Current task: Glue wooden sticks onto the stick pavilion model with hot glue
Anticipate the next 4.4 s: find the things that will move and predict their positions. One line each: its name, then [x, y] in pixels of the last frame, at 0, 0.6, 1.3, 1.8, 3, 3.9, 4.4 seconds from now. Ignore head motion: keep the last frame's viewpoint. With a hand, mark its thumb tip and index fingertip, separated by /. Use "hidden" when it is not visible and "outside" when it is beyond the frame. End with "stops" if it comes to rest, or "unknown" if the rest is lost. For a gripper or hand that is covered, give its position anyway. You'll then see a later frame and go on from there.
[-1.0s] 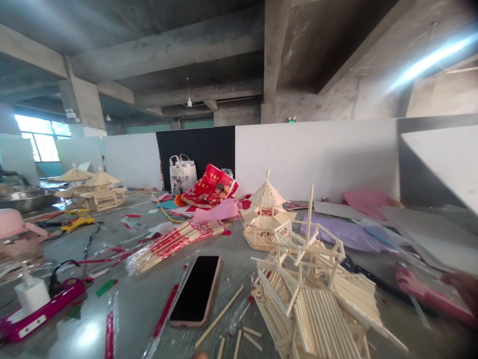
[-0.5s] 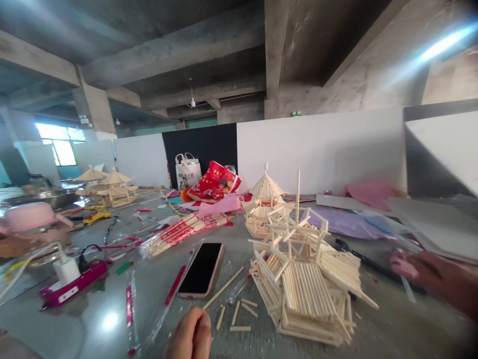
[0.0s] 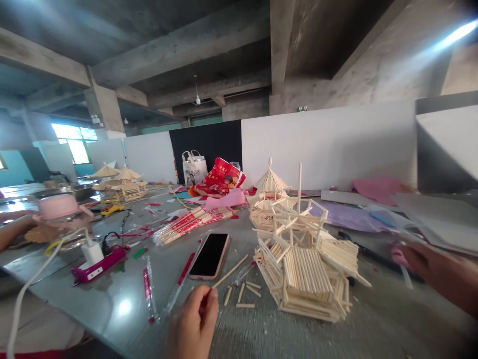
short wooden stick: [246, 305] [246, 305] [246, 305] [250, 305] [282, 260] [239, 294] [247, 300]
left hand: [216, 295]/[214, 307] [216, 294]/[216, 292] [232, 277]/[237, 279] [241, 303]/[248, 313] [292, 273]/[281, 281] [241, 299]/[237, 306] [228, 280]/[224, 285]

